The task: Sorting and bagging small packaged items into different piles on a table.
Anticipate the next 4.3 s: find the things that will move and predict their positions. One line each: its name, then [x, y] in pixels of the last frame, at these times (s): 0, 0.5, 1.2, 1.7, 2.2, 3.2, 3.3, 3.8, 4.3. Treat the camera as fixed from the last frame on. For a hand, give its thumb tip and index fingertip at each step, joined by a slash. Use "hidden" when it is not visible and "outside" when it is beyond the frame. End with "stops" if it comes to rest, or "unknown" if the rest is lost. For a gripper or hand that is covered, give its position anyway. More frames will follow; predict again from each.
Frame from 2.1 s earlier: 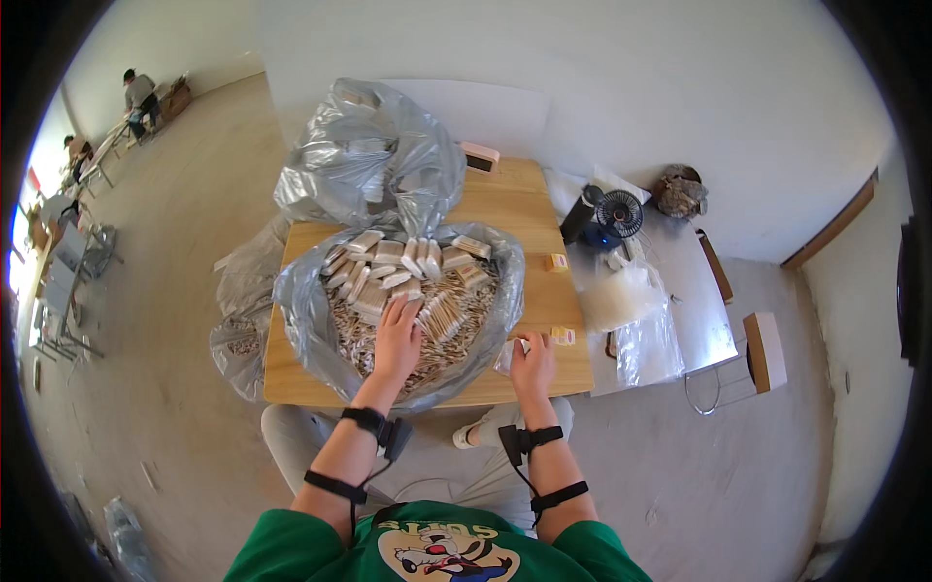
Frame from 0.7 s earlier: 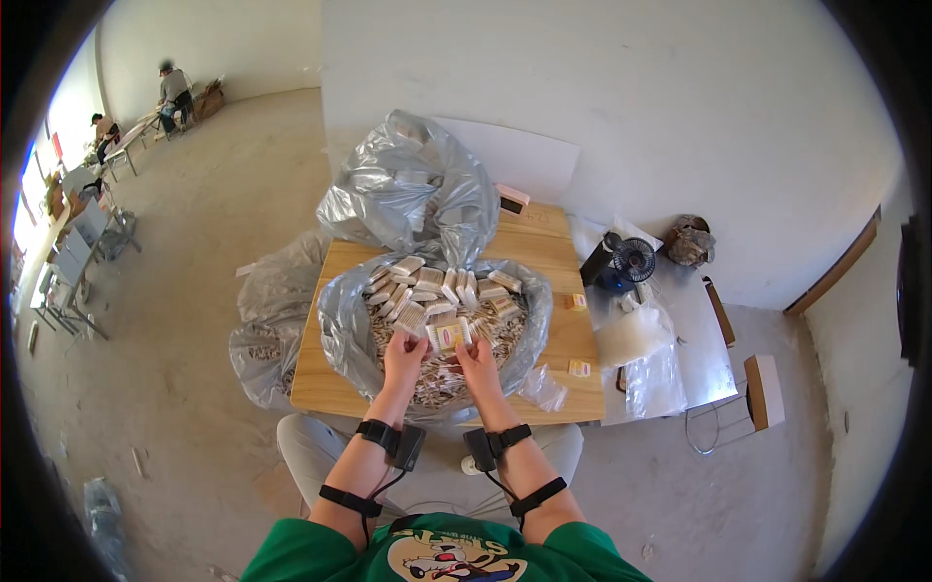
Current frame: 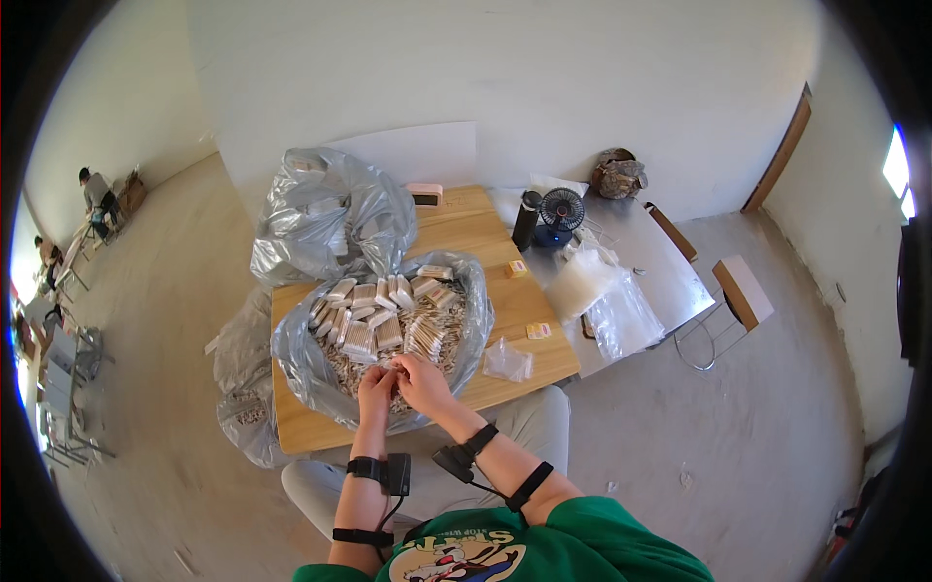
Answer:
small clear cotton swab packet: [393, 372] [395, 371] [401, 358] [400, 362] [394, 359] [360, 363] [372, 358] [383, 363] [481, 372]
yellow paper label: hidden hidden hidden hidden hidden hidden hidden [428, 359] [532, 343]
left hand: [391, 368]/[393, 377] [397, 378]/[393, 381] [386, 362]/[382, 362] [397, 363]/[390, 362] [375, 352]/[376, 357] [337, 357]/[341, 359] [345, 348]/[349, 350] [356, 348]/[360, 348] [461, 357]/[464, 356]
right hand: [400, 372]/[396, 360] [408, 372]/[405, 361] [418, 356]/[417, 354] [405, 350]/[408, 352] [419, 344]/[416, 352] [410, 328]/[419, 321] [407, 334]/[410, 331] [426, 361]/[423, 353] [546, 339]/[542, 336]

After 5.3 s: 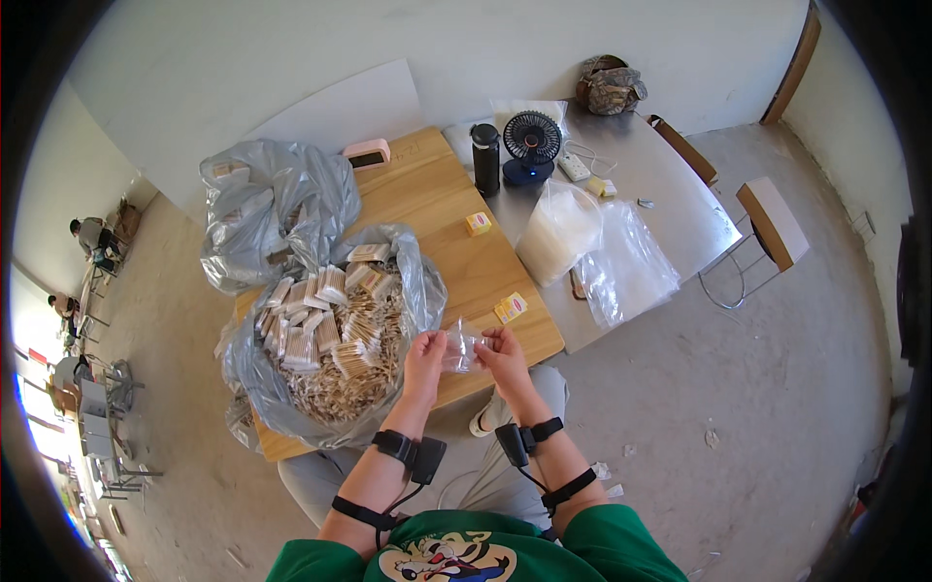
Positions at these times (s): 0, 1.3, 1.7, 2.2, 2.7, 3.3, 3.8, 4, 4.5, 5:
left hand: [441, 334]/[447, 338] [361, 366]/[370, 374] [320, 360]/[312, 354] [318, 352]/[306, 334] [320, 372]/[327, 377] [338, 381]/[343, 390] [344, 388]/[340, 391] [338, 388]/[336, 391] [325, 383]/[316, 385] [341, 376]/[329, 373]
right hand: [475, 344]/[482, 334] [463, 363]/[458, 312] [458, 353]/[455, 308] [432, 373]/[429, 351] [335, 362]/[340, 346] [343, 390]/[336, 373] [349, 387]/[344, 371] [359, 371]/[357, 353] [372, 359]/[367, 352] [341, 365]/[343, 356]

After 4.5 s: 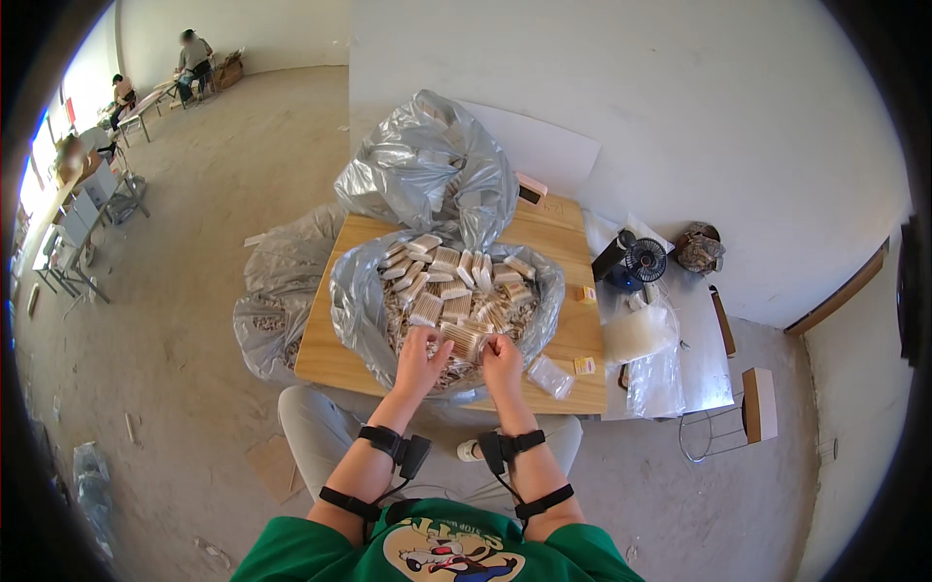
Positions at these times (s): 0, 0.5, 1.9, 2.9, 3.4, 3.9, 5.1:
small clear cotton swab packet: [460, 340] [453, 335] [439, 342] [422, 325] [508, 367] [544, 380] hidden
yellow paper label: hidden hidden hidden [486, 352] [577, 367] [581, 363] hidden
left hand: [449, 341]/[436, 338] [452, 343]/[440, 335] [415, 321]/[406, 334] [404, 309]/[402, 320] [492, 343]/[492, 350] [542, 362]/[536, 363] [426, 324]/[416, 302]
right hand: [487, 344]/[485, 337] [462, 334]/[465, 328] [473, 336]/[471, 345] [496, 355]/[493, 348] [585, 369]/[584, 371] [561, 374]/[566, 372] [544, 364]/[553, 352]

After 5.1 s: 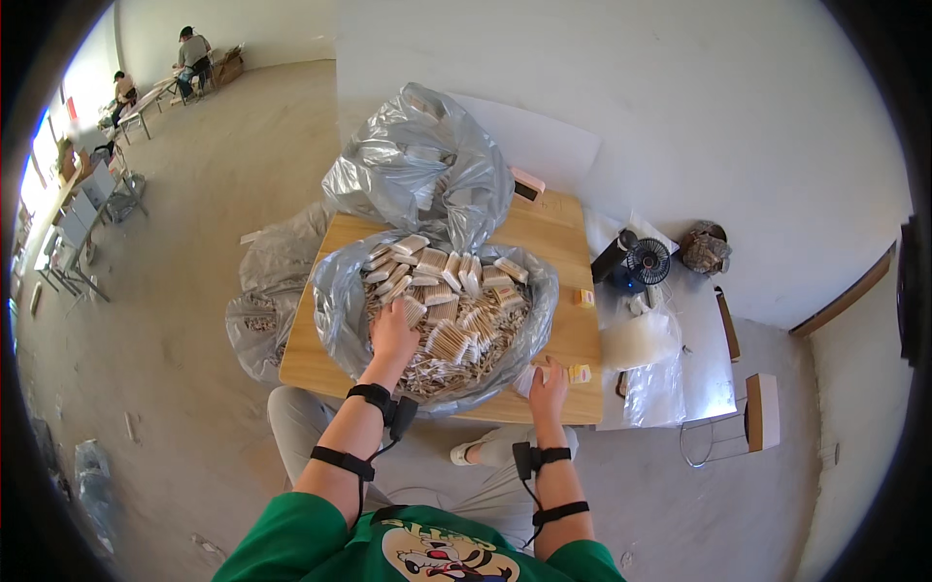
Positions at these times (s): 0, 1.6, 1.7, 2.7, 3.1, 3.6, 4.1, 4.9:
small clear cotton swab packet: [411, 308] [441, 340] [441, 340] [446, 347] [432, 341] [434, 346] [439, 346] [438, 365]
left hand: [412, 329]/[402, 306] [440, 359]/[434, 365] [439, 359]/[434, 365] [426, 349]/[410, 343] [430, 351]/[420, 350] [430, 347]/[422, 347] [413, 336]/[411, 346] [423, 352]/[417, 358]
right hand: [537, 371]/[547, 358] [444, 364]/[444, 350] [444, 363]/[444, 350] [469, 355]/[468, 347] [459, 344]/[460, 333] [450, 335]/[450, 340] [465, 342]/[460, 348] [458, 345]/[461, 352]

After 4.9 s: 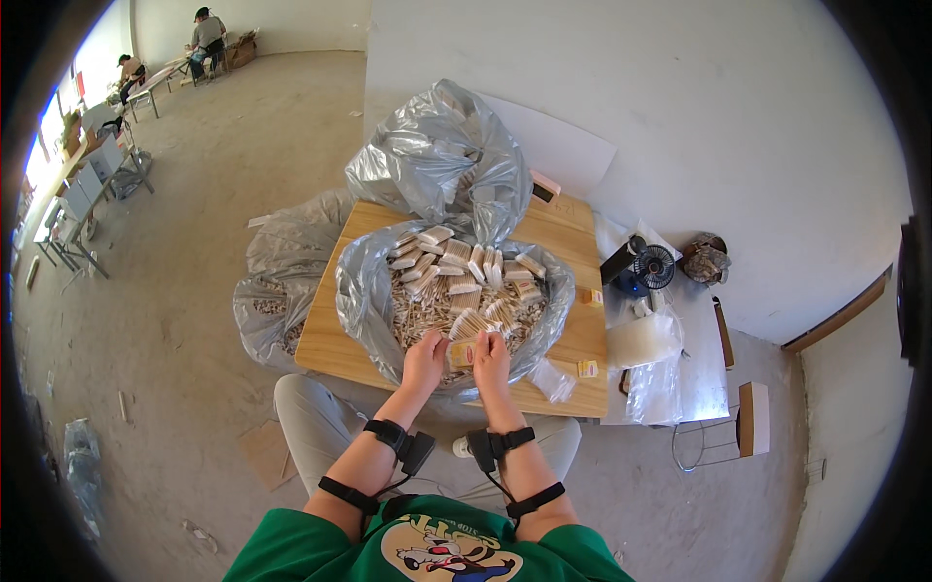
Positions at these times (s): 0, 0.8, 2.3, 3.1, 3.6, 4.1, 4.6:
small clear cotton swab packet: [460, 352] [423, 326] [508, 369] [536, 369] hidden hidden hidden
stack of empty clear bags: [550, 380] [550, 380] [550, 380] [532, 373] [539, 375] [550, 383] [550, 383]
yellow paper label: [462, 354] [431, 326] [582, 369] stops
left hand: [446, 339]/[439, 344] [396, 310]/[398, 325] [493, 344]/[489, 351] [542, 364]/[545, 351] [462, 338]/[462, 317] [418, 345]/[418, 320] [428, 356]/[431, 329]
right hand: [479, 334]/[480, 342] [492, 314]/[494, 323] [586, 373]/[592, 374] [530, 381]/[543, 361] [544, 369]/[549, 358] [466, 343]/[471, 320] [481, 355]/[481, 338]

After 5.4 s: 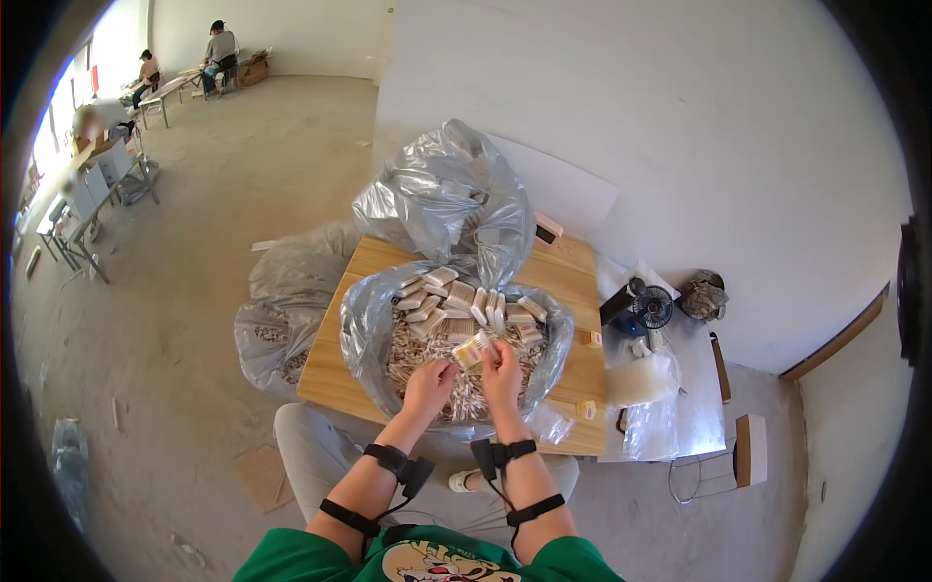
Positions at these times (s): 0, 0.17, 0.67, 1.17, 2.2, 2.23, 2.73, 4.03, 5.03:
small clear cotton swab packet: [472, 349] [469, 362] [473, 372] [469, 387] [463, 373] [461, 372] [467, 369] [454, 369] [451, 362]
left hand: [455, 370]/[451, 370] [471, 369]/[465, 376] [459, 377]/[462, 388] [471, 394]/[464, 396] [467, 377]/[455, 370] [467, 378]/[456, 369] [471, 369]/[462, 370] [459, 369]/[446, 371] [429, 346]/[421, 356]
right hand: [485, 352]/[492, 346] [479, 368]/[482, 365] [474, 394]/[473, 384] [479, 396]/[478, 383] [487, 375]/[488, 368] [480, 374]/[481, 367] [481, 363]/[480, 363] [465, 361]/[468, 361] [492, 349]/[496, 358]

